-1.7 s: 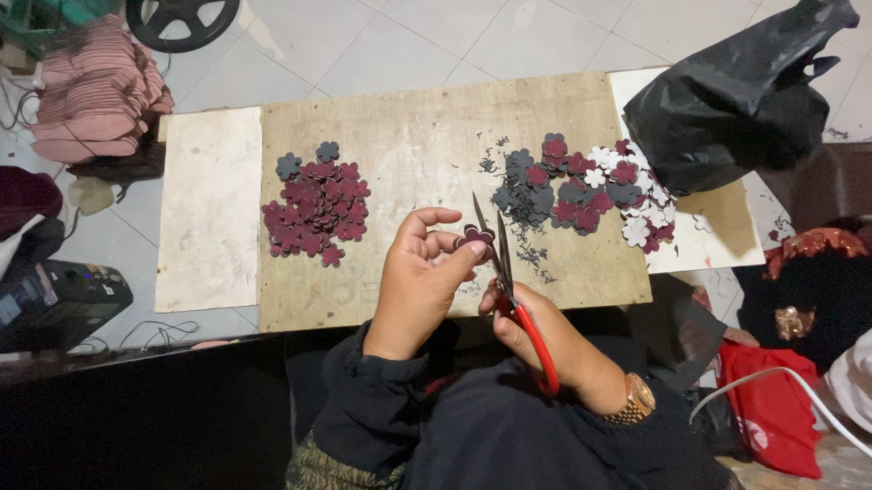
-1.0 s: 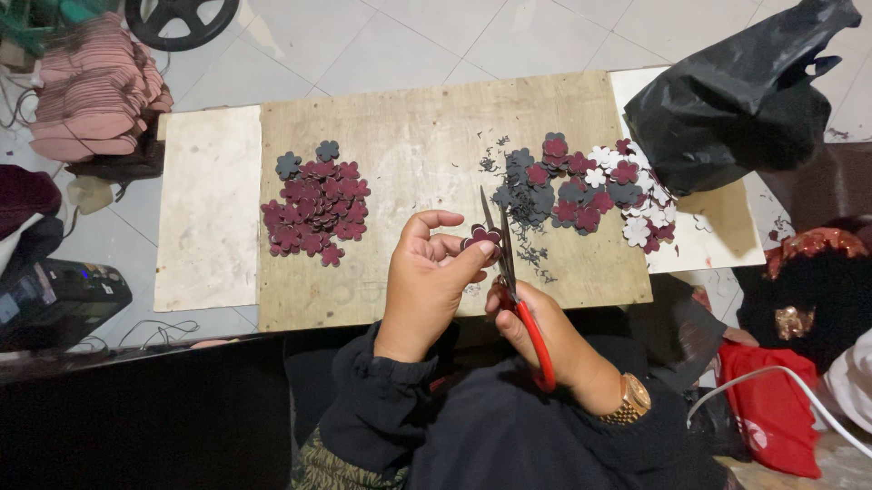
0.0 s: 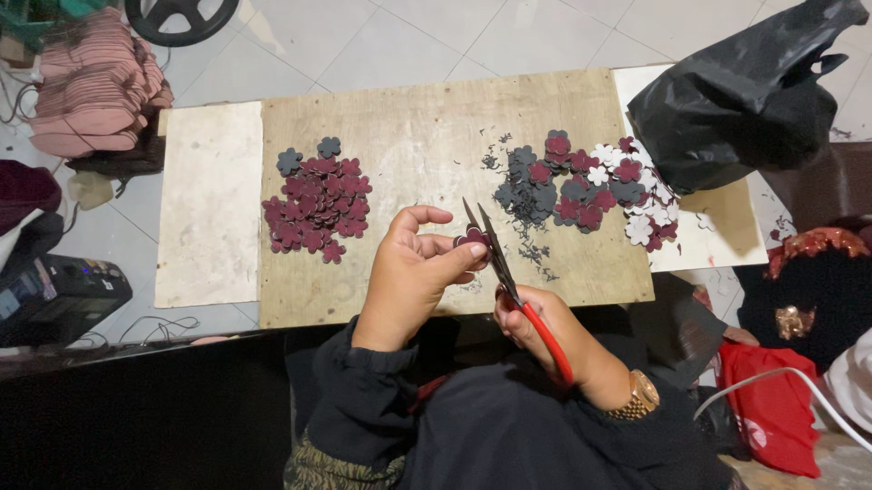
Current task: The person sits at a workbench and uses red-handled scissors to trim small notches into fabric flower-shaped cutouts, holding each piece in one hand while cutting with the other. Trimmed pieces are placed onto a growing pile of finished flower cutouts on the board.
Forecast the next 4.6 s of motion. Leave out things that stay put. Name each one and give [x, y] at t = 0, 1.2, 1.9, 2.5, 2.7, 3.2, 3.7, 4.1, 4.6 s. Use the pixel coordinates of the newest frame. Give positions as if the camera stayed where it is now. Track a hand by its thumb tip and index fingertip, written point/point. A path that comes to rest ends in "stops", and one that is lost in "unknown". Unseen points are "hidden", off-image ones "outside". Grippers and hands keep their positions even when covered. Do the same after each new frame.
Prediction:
maroon fabric flower cutout: [473, 245] [476, 252] [468, 245] [483, 252] [486, 249] [490, 246] [491, 247] [484, 245] [474, 239]
left hand: [474, 248]/[449, 219] [467, 255]/[463, 228] [469, 249]/[469, 237] [488, 254]/[478, 247] [489, 252]/[478, 247] [490, 247]/[479, 246] [492, 248]/[481, 246] [488, 245]/[475, 239] [475, 241]/[459, 218]
right hand: [506, 314]/[507, 329] [519, 323]/[489, 319] [501, 334]/[481, 310] [498, 325]/[482, 301] [501, 320]/[483, 298] [504, 311]/[481, 300] [504, 304]/[484, 308] [505, 306]/[487, 316] [499, 307]/[490, 320]

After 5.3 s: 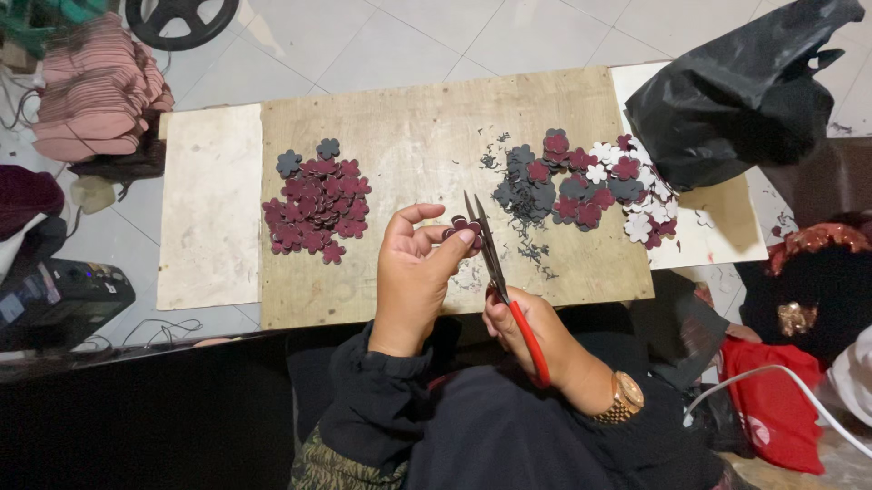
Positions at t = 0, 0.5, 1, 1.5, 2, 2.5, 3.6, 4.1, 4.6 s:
maroon fabric flower cutout: [465, 234] [461, 233] [461, 234] [468, 240] [482, 249] [483, 247] [473, 240] [482, 248] [489, 251]
left hand: [463, 235]/[443, 209] [460, 234]/[432, 206] [457, 236]/[433, 209] [462, 242]/[439, 210] [475, 253]/[453, 219] [476, 250]/[458, 220] [474, 244]/[470, 228] [481, 250]/[477, 245] [487, 253]/[477, 252]
right hand: [493, 307]/[493, 326] [490, 310]/[498, 330] [492, 314]/[500, 331] [512, 326]/[501, 331] [506, 326]/[500, 319] [513, 326]/[500, 320] [518, 318]/[486, 309] [502, 324]/[478, 302] [505, 314]/[482, 304]

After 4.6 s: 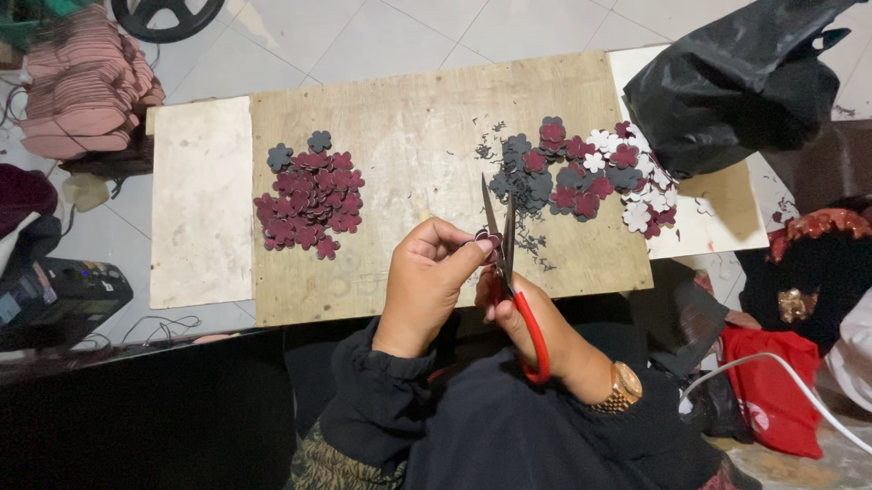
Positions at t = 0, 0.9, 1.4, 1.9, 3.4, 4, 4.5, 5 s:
maroon fabric flower cutout: [485, 244] [480, 240] [469, 237] [463, 234] [460, 234] [472, 245] [473, 245] [473, 238]
left hand: [483, 246]/[473, 245] [478, 240]/[468, 240] [468, 236]/[458, 231] [461, 232]/[447, 212] [458, 235]/[458, 225] [477, 246]/[477, 236] [475, 245]/[476, 232] [469, 245]/[476, 236]
right hand: [502, 308]/[479, 297] [503, 299]/[487, 305] [497, 301]/[491, 312] [494, 302]/[494, 316] [513, 315]/[490, 310] [495, 316]/[481, 302] [493, 311]/[482, 299] [488, 319]/[479, 302]

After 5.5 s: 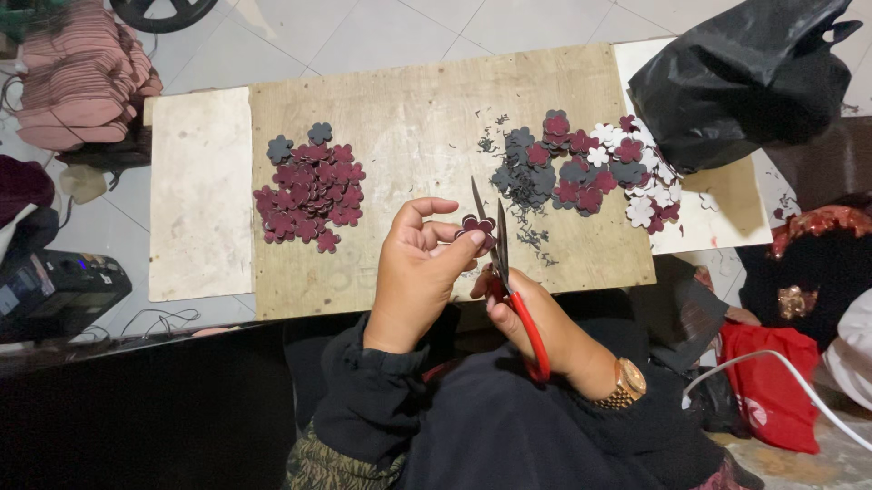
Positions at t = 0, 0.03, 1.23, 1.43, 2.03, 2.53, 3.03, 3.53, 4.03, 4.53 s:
left hand: [474, 237]/[456, 207] [475, 237]/[456, 207] [474, 230]/[450, 211] [470, 233]/[446, 211] [459, 239]/[435, 213] [461, 244]/[445, 217] [459, 238]/[453, 211] [467, 240]/[461, 230] [484, 239]/[475, 238] [488, 235]/[478, 232]
right hand: [492, 309]/[479, 292] [492, 308]/[479, 292] [503, 301]/[492, 305] [505, 304]/[496, 312] [497, 310]/[500, 317] [501, 318]/[503, 315] [521, 304]/[492, 304] [498, 319]/[479, 295] [499, 306]/[480, 286] [504, 295]/[485, 287]

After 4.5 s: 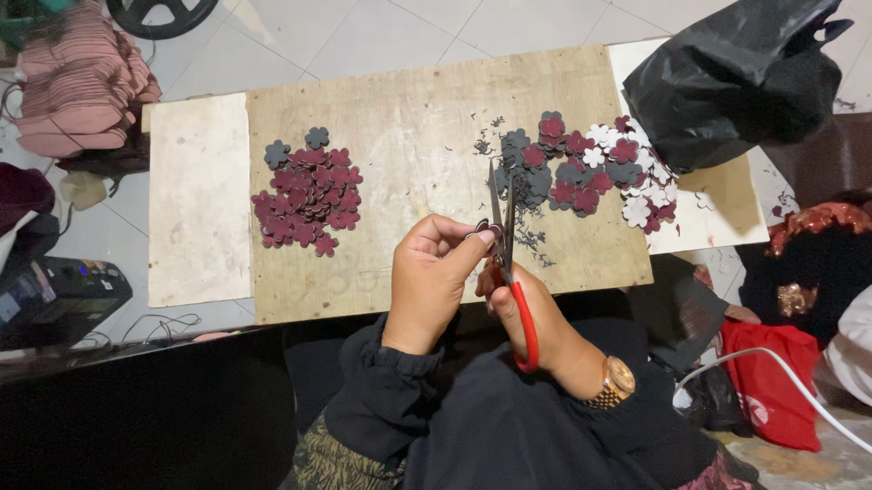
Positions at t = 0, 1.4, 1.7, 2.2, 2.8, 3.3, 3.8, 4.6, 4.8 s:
maroon fabric flower cutout: [484, 235] [462, 229] [458, 229] [456, 223] [472, 238] [481, 237] [481, 237] [477, 234] [474, 234]
left hand: [484, 237]/[475, 234] [459, 232]/[445, 211] [456, 229]/[442, 210] [455, 226]/[447, 216] [468, 237]/[463, 226] [476, 238]/[471, 230] [475, 237]/[470, 232] [474, 236]/[463, 226] [472, 230]/[463, 221]
right hand: [501, 296]/[483, 288] [491, 300]/[492, 313] [490, 300]/[496, 315] [503, 309]/[493, 305] [495, 306]/[486, 301] [499, 297]/[488, 292] [497, 290]/[490, 302] [500, 291]/[499, 306] [499, 286]/[498, 305]

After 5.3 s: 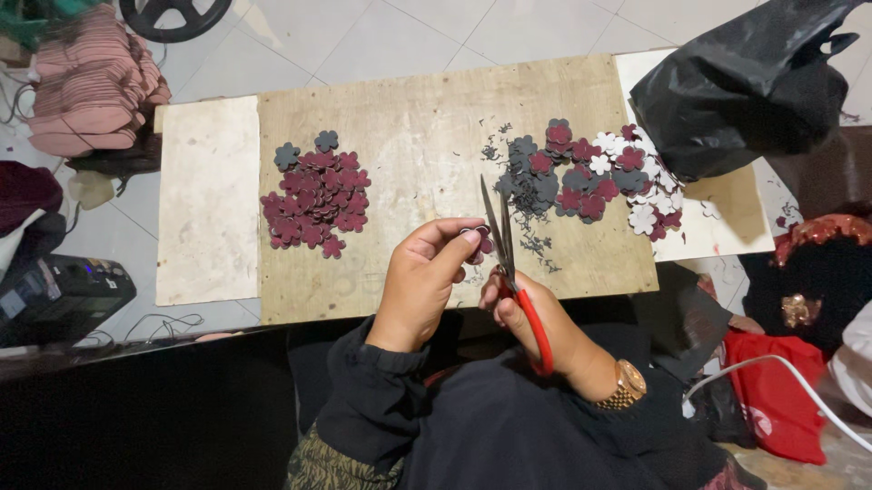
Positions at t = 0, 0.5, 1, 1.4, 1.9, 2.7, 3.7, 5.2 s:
red-handled scissors: [508, 274] [509, 275] [510, 272] [507, 272] [505, 273] [503, 275] [500, 279] [546, 244]
right hand: [502, 306]/[486, 301] [501, 309]/[483, 295] [505, 298]/[490, 301] [502, 300]/[490, 304] [495, 294]/[495, 310] [498, 299]/[486, 304] [492, 308]/[491, 310] [521, 271]/[507, 276]

